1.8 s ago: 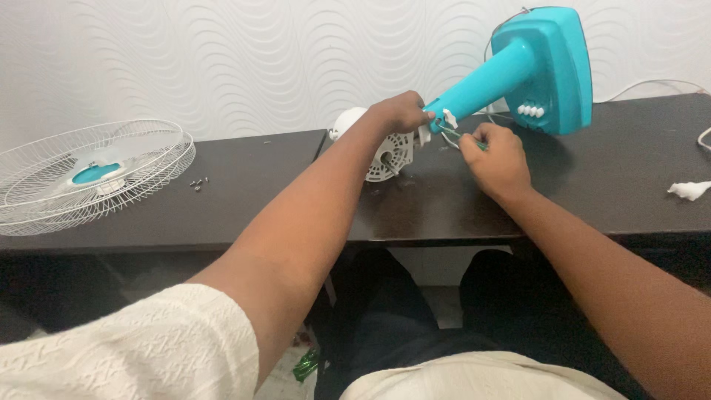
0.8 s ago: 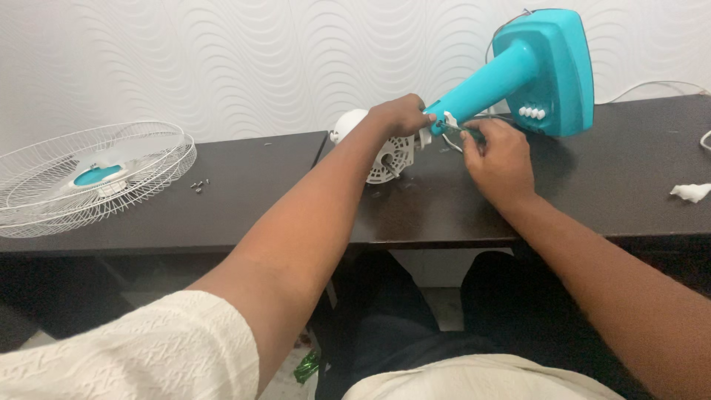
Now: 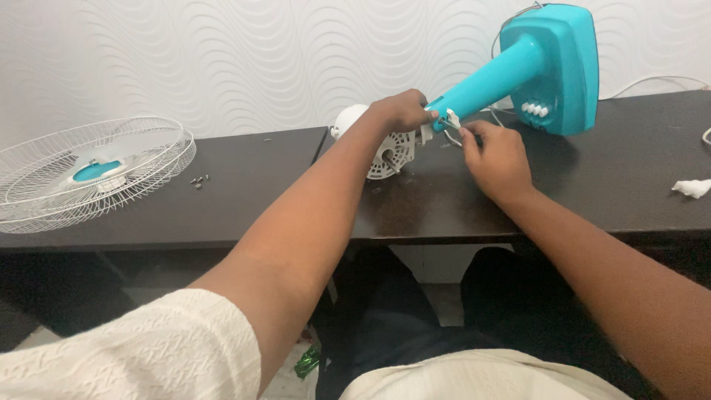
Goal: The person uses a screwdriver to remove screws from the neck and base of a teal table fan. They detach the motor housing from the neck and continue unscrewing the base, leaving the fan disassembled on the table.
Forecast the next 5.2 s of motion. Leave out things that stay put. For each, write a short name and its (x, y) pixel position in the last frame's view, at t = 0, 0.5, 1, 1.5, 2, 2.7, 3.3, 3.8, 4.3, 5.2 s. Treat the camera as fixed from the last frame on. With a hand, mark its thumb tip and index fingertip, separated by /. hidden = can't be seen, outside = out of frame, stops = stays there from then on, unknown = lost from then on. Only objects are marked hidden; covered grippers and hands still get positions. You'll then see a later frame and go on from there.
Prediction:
right hand: (462, 131)/(463, 130) (469, 127)/(470, 131) (469, 128)/(471, 135) (467, 126)/(470, 137) (470, 129)/(474, 141) (459, 131)/(462, 123) (460, 136)/(465, 127) (463, 134)/(460, 125) (465, 142)/(466, 144) (466, 140)/(460, 129)

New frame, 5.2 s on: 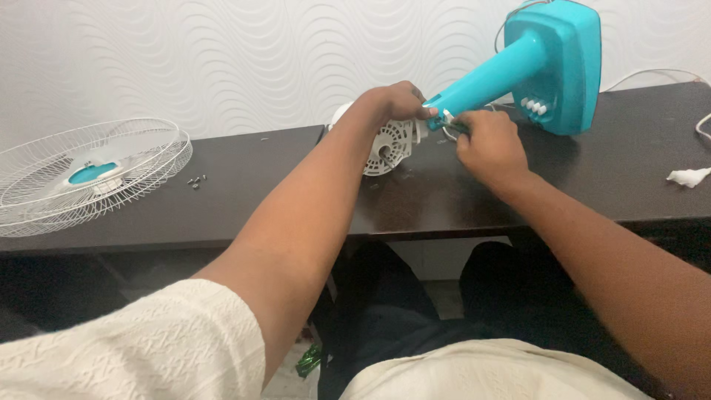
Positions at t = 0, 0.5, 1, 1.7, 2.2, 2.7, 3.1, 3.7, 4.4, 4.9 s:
right hand: (462, 135)/(456, 124) (458, 127)/(461, 131) (460, 127)/(447, 140) (463, 127)/(451, 137) (453, 123)/(456, 139) (441, 138)/(453, 134) (461, 128)/(455, 139) (462, 127)/(448, 141) (462, 127)/(448, 140) (456, 127)/(457, 128)

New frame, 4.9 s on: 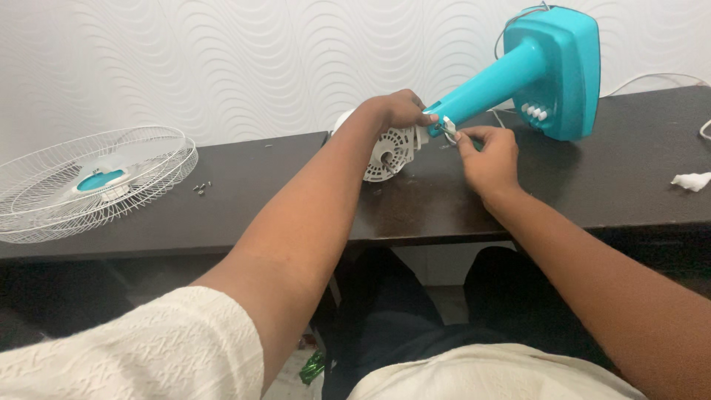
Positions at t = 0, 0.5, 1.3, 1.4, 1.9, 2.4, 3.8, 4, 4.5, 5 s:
right hand: (458, 133)/(458, 133) (457, 132)/(459, 135) (453, 136)/(454, 135) (458, 139)/(451, 128) (453, 133)/(457, 129) (454, 128)/(462, 139) (468, 138)/(464, 158) (468, 140)/(464, 159) (459, 148)/(467, 151) (456, 145)/(461, 150)

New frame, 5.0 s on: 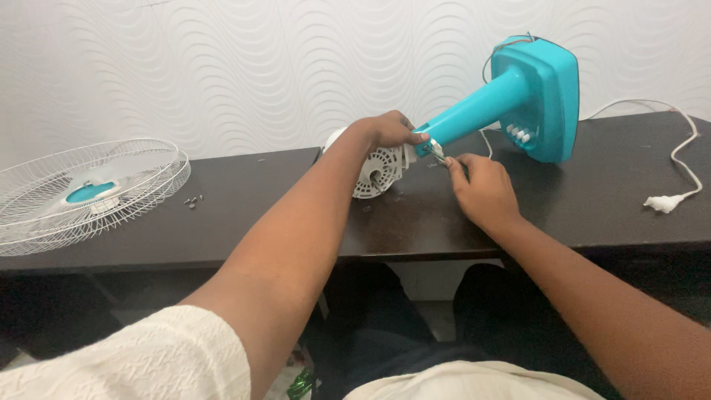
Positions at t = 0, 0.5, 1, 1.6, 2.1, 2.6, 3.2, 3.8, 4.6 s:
right hand: (448, 160)/(453, 165) (438, 161)/(441, 154) (445, 160)/(444, 151) (443, 163)/(447, 156) (449, 154)/(450, 171) (440, 152)/(449, 158) (443, 156)/(454, 165) (446, 152)/(451, 161) (443, 156)/(430, 167)

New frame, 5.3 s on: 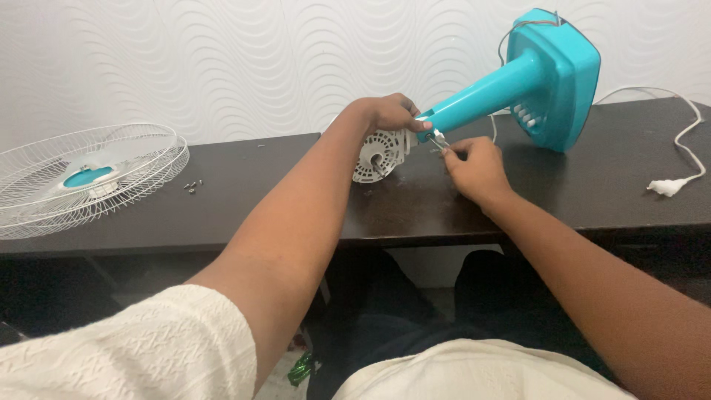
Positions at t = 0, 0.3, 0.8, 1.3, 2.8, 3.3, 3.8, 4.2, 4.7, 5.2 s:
left hand: (430, 130)/(418, 125) (430, 130)/(416, 121) (430, 128)/(418, 125) (438, 128)/(414, 127) (446, 115)/(418, 133) stops
right hand: (444, 150)/(447, 153) (444, 149)/(447, 146) (425, 155)/(437, 148) (449, 150)/(440, 161) (449, 141)/(441, 150) (444, 141)/(451, 150) (444, 149)/(445, 141) (446, 146)/(451, 145) stops

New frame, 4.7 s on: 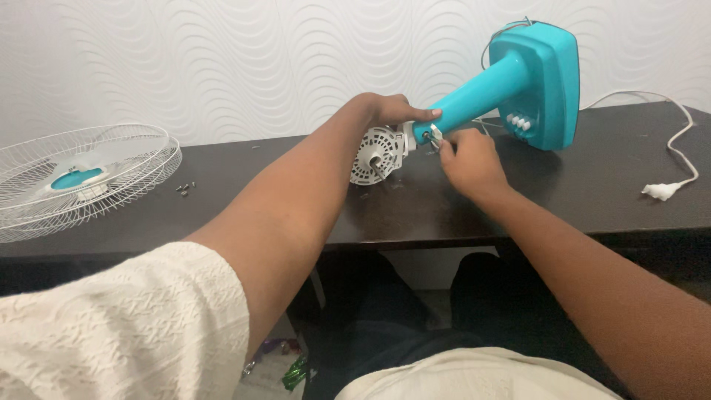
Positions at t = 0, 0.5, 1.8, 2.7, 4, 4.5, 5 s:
green-handled screwdriver: (441, 144) (440, 145) (420, 145) (440, 147) stops
left hand: (440, 119)/(409, 134) (439, 119)/(408, 132) (430, 117)/(407, 120) (438, 118)/(407, 127) (440, 121)/(404, 123) stops
right hand: (441, 145)/(445, 149) (441, 143)/(451, 156) (430, 145)/(436, 133) (451, 151)/(444, 157) (440, 150)/(446, 150) (442, 149)/(443, 143) (442, 150)/(450, 148)

